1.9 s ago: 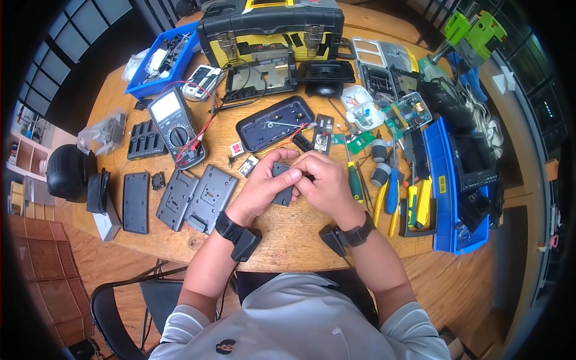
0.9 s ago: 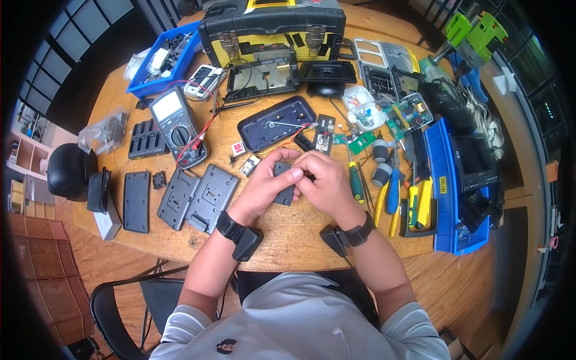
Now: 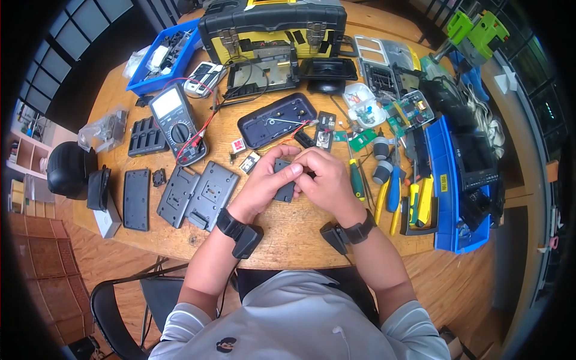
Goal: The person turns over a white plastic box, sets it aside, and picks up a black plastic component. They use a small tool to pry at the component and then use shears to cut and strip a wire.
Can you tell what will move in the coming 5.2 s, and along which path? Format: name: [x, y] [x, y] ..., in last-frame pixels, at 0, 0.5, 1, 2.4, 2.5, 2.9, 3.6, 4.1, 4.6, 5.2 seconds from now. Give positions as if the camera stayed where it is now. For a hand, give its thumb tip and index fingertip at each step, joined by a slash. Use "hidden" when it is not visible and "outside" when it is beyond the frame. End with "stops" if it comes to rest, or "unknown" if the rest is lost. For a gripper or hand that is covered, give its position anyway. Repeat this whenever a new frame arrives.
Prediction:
black plastic battery holder with wires: [284, 181] [285, 181] [285, 185] [291, 162] [292, 162] [296, 159] [300, 168] [299, 173] [285, 173] [271, 174]
left hand: [299, 164]/[301, 153] [300, 164]/[301, 154] [303, 171]/[305, 158] [285, 158]/[290, 131] [287, 158]/[292, 132] [299, 172]/[292, 132] [310, 187]/[303, 150] [309, 183]/[299, 151] [276, 144]/[296, 159] [273, 145]/[284, 169]
right hand: [295, 172]/[298, 168] [297, 172]/[299, 168] [299, 176]/[305, 174] [312, 149]/[307, 142] [310, 150]/[307, 143] [312, 149]/[311, 144] [324, 136]/[318, 167] [319, 140]/[313, 168] [303, 155]/[311, 166] [292, 173]/[304, 172]

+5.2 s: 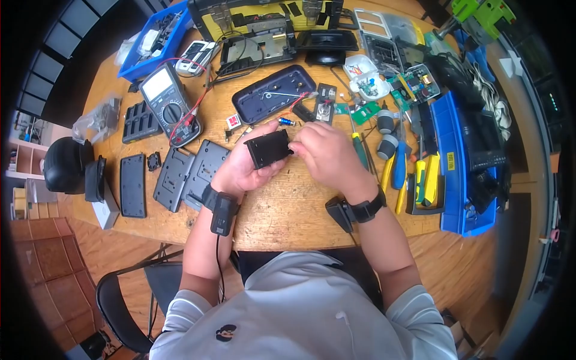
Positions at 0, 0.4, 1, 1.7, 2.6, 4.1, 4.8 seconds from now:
black plastic battery holder with wires: [268, 149] [273, 145] [277, 138] [276, 137] [263, 126] [266, 129] [268, 130]
left hand: [269, 119]/[281, 143] [263, 117]/[290, 125] [268, 131]/[286, 110] [269, 129]/[284, 110] [263, 122]/[267, 98] [266, 126]/[268, 102] [265, 125]/[269, 103]
right hand: [290, 147]/[304, 146] [298, 134]/[302, 134] [307, 125]/[303, 113] [302, 125]/[302, 138] [291, 140]/[305, 149] [290, 140]/[291, 125] [293, 137]/[294, 125]

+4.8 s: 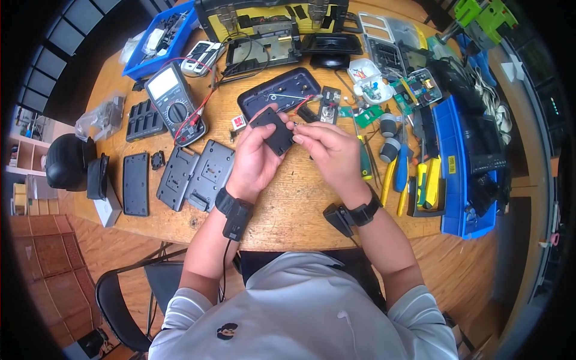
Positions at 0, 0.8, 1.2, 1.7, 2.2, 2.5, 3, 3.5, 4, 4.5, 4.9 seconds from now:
black plastic battery holder with wires: [274, 131] [277, 134] [276, 133] [277, 132] [292, 142] [292, 142] [293, 143] [294, 146] [291, 147] [297, 148] [297, 155]
left hand: [271, 126]/[275, 105] [273, 127]/[280, 108] [272, 126]/[279, 108] [275, 127]/[280, 108] [295, 141]/[302, 120] [295, 141]/[302, 120] [297, 142]/[304, 121] [297, 143]/[305, 124] [297, 144]/[306, 127] [303, 142]/[301, 124] [299, 140]/[302, 133]
right hand: [299, 139]/[299, 127] [303, 139]/[301, 128] [301, 140]/[299, 129] [312, 129]/[314, 120] [305, 134]/[311, 129] [305, 135]/[311, 132] [309, 138]/[311, 132] [309, 139]/[310, 134] [308, 139]/[308, 135] [307, 139]/[309, 126] [306, 141]/[309, 137]

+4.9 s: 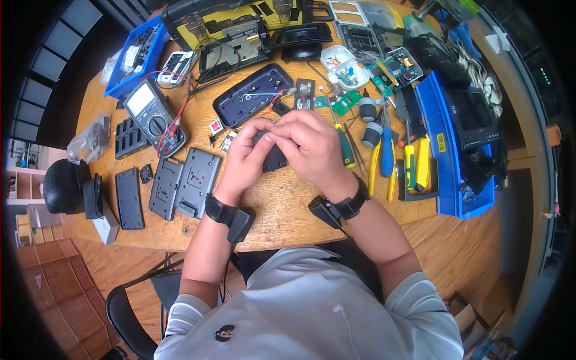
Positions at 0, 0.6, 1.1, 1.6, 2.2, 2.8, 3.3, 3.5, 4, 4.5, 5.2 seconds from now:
thin dark metal tweezers: [357, 154] hidden hidden [320, 130] [279, 122] [270, 132] [269, 132] [269, 132] [271, 132] [268, 129] [273, 131]
left hand: [273, 136]/[275, 129] [266, 131]/[270, 127] [268, 133]/[271, 131] [275, 136]/[279, 133] [277, 137]/[278, 134] [272, 135]/[276, 130] [272, 134]/[276, 129] [271, 134]/[275, 129] [273, 133]/[275, 129] [273, 134]/[274, 134] [283, 148]/[274, 120]
right hand: [277, 137]/[279, 132] [349, 114]/[349, 107] [360, 145]/[367, 150] [319, 132]/[322, 135] [281, 131]/[289, 129] [273, 142]/[276, 124] [271, 146]/[274, 129] [271, 147]/[276, 130] [275, 148]/[277, 121] [275, 136]/[283, 134] [282, 135]/[289, 134]

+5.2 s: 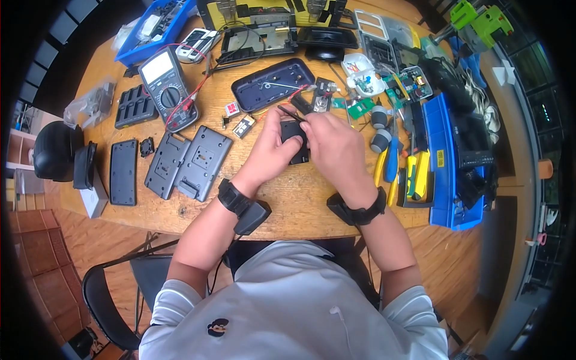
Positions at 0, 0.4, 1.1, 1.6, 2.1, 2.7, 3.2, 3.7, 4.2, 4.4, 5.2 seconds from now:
black plastic battery holder with wires: [294, 142] [296, 148] [294, 151] [293, 154] [295, 165] [296, 170] [299, 178] stops
thin dark metal tweezers: [300, 120] [297, 127] [299, 130] [303, 135] [309, 154] [317, 156] [316, 167] [316, 158] [322, 161] [325, 160] [329, 160]
left hand: [301, 140]/[297, 111] [300, 146]/[298, 114] [290, 118]/[301, 124] [285, 118]/[305, 130] [283, 118]/[317, 144] [308, 154]/[319, 155] [312, 163]/[320, 161] [317, 168]/[324, 167] [316, 167]/[320, 167] stops
right hand: [306, 125]/[312, 126] [304, 131]/[310, 131] [303, 138]/[307, 132] [307, 141]/[311, 134] [318, 159]/[325, 154] [323, 161]/[328, 155] [326, 170]/[329, 161] [331, 165]/[322, 152] [337, 166]/[330, 153] [337, 167]/[330, 155] [341, 167]/[335, 155]

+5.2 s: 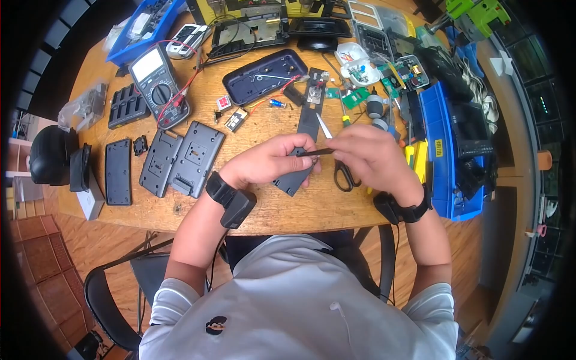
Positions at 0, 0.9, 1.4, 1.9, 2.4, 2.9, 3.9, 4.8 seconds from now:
black plastic battery holder with wires: [293, 173] [295, 168] [294, 168] [293, 166] [294, 166] [292, 164] [294, 169] [296, 155]
thin dark metal tweezers: [323, 151] [321, 146] [319, 152] [320, 150] [330, 131] [311, 144] [310, 150] [315, 141]
left hand: [311, 162]/[313, 163] [309, 155]/[314, 154] [310, 156]/[314, 155] [309, 152]/[313, 151] [311, 152]/[313, 152] [309, 151]/[316, 149] [310, 154]/[315, 154] [307, 153]/[314, 137]
right hand: [336, 158]/[329, 146] [334, 153]/[330, 139] [336, 156]/[329, 146] [325, 163]/[320, 148] [329, 137]/[323, 128] [321, 154]/[315, 140] [326, 159]/[325, 147] [327, 152]/[334, 148]

